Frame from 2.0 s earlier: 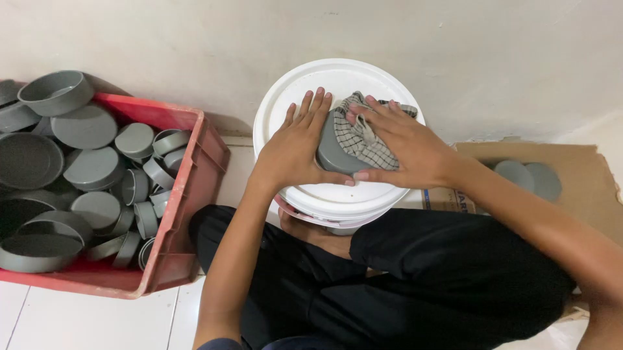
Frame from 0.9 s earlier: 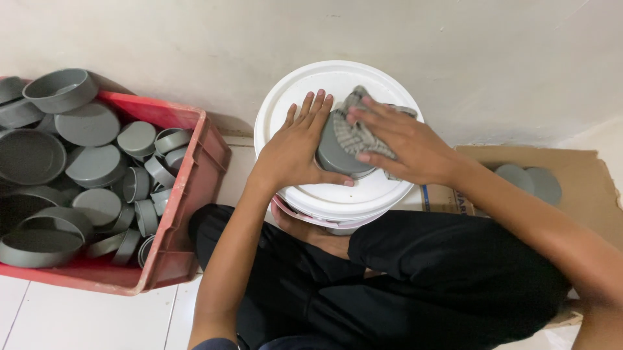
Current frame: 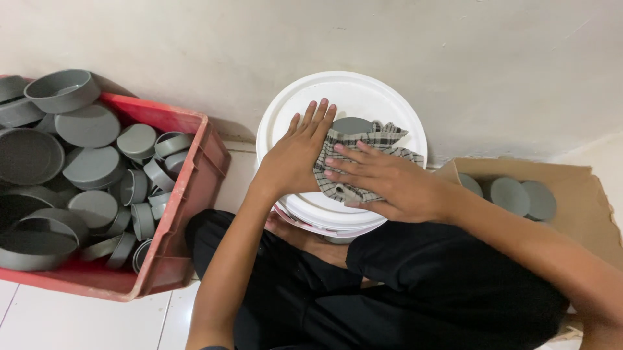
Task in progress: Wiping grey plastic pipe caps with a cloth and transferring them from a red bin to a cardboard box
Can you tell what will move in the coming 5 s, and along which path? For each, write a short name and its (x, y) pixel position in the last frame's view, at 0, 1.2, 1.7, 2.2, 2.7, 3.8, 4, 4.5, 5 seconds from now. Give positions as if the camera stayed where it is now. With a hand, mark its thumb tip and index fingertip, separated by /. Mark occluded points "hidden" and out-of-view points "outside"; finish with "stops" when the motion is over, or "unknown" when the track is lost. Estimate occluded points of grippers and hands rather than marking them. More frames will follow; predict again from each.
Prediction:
checkered cloth: (362, 163) (362, 162) (364, 151) (378, 137) (375, 139) (370, 137) (374, 138) stops
left hand: (343, 192)/(332, 109) (340, 191)/(331, 109) (349, 200)/(336, 107) (353, 199)/(338, 107) (354, 200)/(338, 107) (352, 204)/(335, 115) stops
right hand: (350, 207)/(326, 176) (348, 203)/(326, 173) (349, 191)/(337, 159) (363, 162)/(359, 131) (364, 161)/(358, 132) (354, 163)/(346, 132) (357, 160)/(350, 127) (363, 159)/(357, 128) (362, 160)/(354, 129)

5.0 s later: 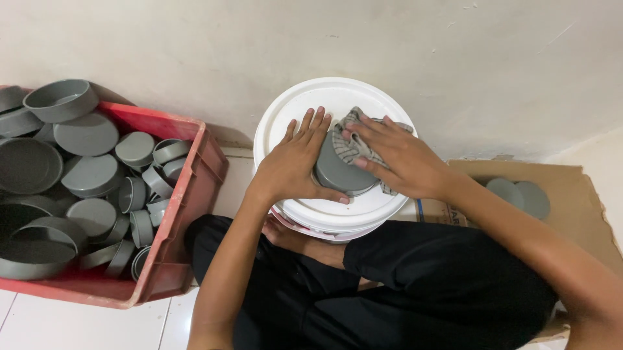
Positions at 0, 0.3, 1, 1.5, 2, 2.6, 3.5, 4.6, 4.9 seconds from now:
grey plastic pipe cap: (347, 160) (347, 159) (347, 158) (347, 158) (351, 160) (341, 157) (333, 152) (331, 160) (333, 162)
checkered cloth: (369, 144) (358, 163) (356, 157) (359, 164) (385, 133) (383, 130) (377, 125) stops
left hand: (349, 210)/(331, 120) (342, 209)/(331, 116) (346, 210)/(332, 118) (337, 205)/(328, 118) (350, 208)/(333, 119) (337, 204)/(326, 114) (319, 194)/(314, 107) (323, 149)/(325, 139) (319, 155)/(296, 160)
right hand: (358, 164)/(349, 135) (350, 203)/(331, 174) (349, 194)/(330, 165) (339, 213)/(316, 177) (371, 134)/(381, 95) (362, 188)/(361, 120) (351, 195)/(346, 114) (357, 167)/(349, 146) (360, 163)/(370, 169)

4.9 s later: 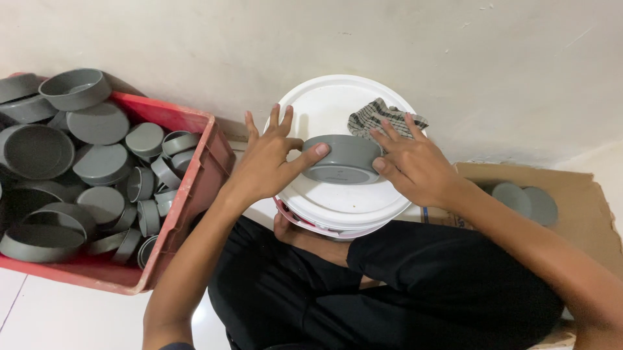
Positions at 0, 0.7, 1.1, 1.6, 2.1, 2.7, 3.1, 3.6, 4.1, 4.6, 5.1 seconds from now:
grey plastic pipe cap: (341, 158) (341, 153) (346, 157) (349, 158) (347, 158) (349, 158) (350, 164) stops
checkered cloth: (384, 123) (384, 123) (389, 130) (365, 152) (364, 156) (362, 176) (355, 188) (356, 195) (358, 187) (378, 198) (380, 193)
left hand: (327, 151)/(305, 155) (322, 189)/(319, 125) (341, 208)/(341, 114) (344, 207)/(349, 117) (345, 203)/(345, 117) (345, 203)/(344, 121) (336, 208)/(350, 125) (344, 206)/(344, 122) (344, 207)/(342, 122) (350, 208)/(344, 125) (352, 209)/(344, 124)
right hand: (368, 161)/(377, 167) (366, 183)/(368, 144) (388, 148)/(384, 128) (348, 201)/(345, 182) (335, 220)/(358, 174) (339, 222)/(367, 184) (326, 215)/(334, 164) (332, 204)/(338, 191) (340, 248)/(326, 184) (355, 216)/(363, 186) (349, 205)/(363, 173)

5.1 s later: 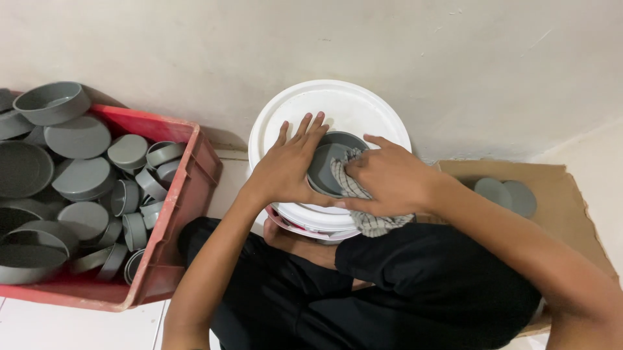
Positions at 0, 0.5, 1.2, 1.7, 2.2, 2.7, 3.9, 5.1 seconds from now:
checkered cloth: (367, 193) (377, 128) (382, 121) (382, 121) (382, 121) (382, 121) (374, 144) (371, 144)
left hand: (340, 210)/(329, 128) (341, 213)/(330, 124) (340, 213)/(326, 126) (321, 200)/(332, 109) (306, 145)/(327, 134) (321, 150)/(296, 167) (336, 207)/(331, 122) (337, 204)/(325, 124)
right hand: (338, 207)/(350, 174) (377, 120)/(383, 82) (359, 209)/(351, 130) (355, 197)/(353, 110) (367, 153)/(349, 139) (360, 150)/(362, 146) (342, 190)/(325, 149) (338, 187)/(331, 135)

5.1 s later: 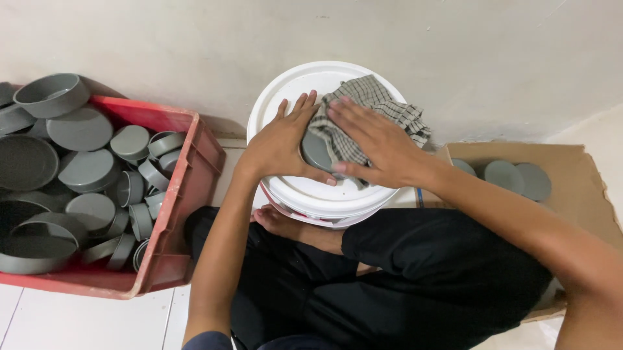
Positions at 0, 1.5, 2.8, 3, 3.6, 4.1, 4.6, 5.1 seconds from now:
grey plastic pipe cap: (333, 144) (333, 145) (335, 144) (335, 144) (336, 146) (324, 145) (313, 143) (302, 142)
checkered cloth: (367, 124) (361, 136) (359, 137) (370, 121) (370, 123) (361, 132) (359, 136) (376, 122)
left hand: (335, 190)/(322, 107) (315, 181)/(321, 98) (322, 184)/(321, 98) (336, 190)/(323, 99) (338, 190)/(324, 98) (331, 188)/(320, 99) (325, 188)/(319, 108) (303, 186)/(275, 89)
right hand: (336, 172)/(327, 117) (328, 224)/(304, 160) (333, 216)/(310, 156) (342, 184)/(330, 126) (344, 176)/(335, 119) (339, 202)/(319, 143) (337, 178)/(311, 151) (354, 144)/(343, 125)

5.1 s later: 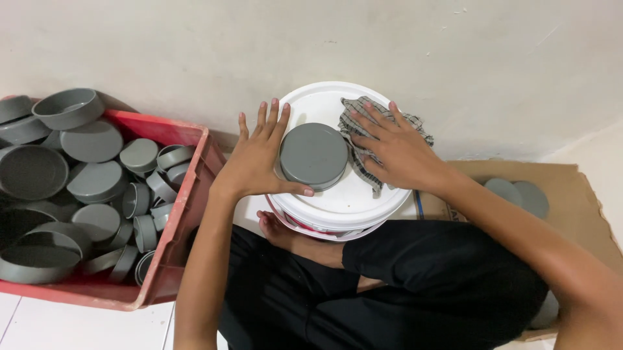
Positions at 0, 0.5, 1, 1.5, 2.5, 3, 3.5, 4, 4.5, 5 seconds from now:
grey plastic pipe cap: (313, 156) (310, 153) (307, 156) (417, 146) (550, 214) (493, 196) (482, 192) (476, 191) (476, 191) hidden
left hand: (314, 197)/(290, 106) (301, 194)/(290, 119) (305, 202)/(281, 129) (400, 203)/(388, 93) (530, 237)/(535, 183) (471, 217)/(482, 172) (488, 202)/(468, 167) (481, 179)/(485, 160) (496, 182)/(498, 147) (411, 225)/(417, 171)
right hand: (362, 159)/(351, 141) (332, 197)/(336, 125) (325, 193)/(322, 126) (433, 201)/(462, 101) (550, 244)/(586, 207) (493, 220)/(518, 190) (480, 217)/(505, 186) (480, 215)/(501, 186) (486, 213)/(509, 184) (417, 183)/(433, 129)

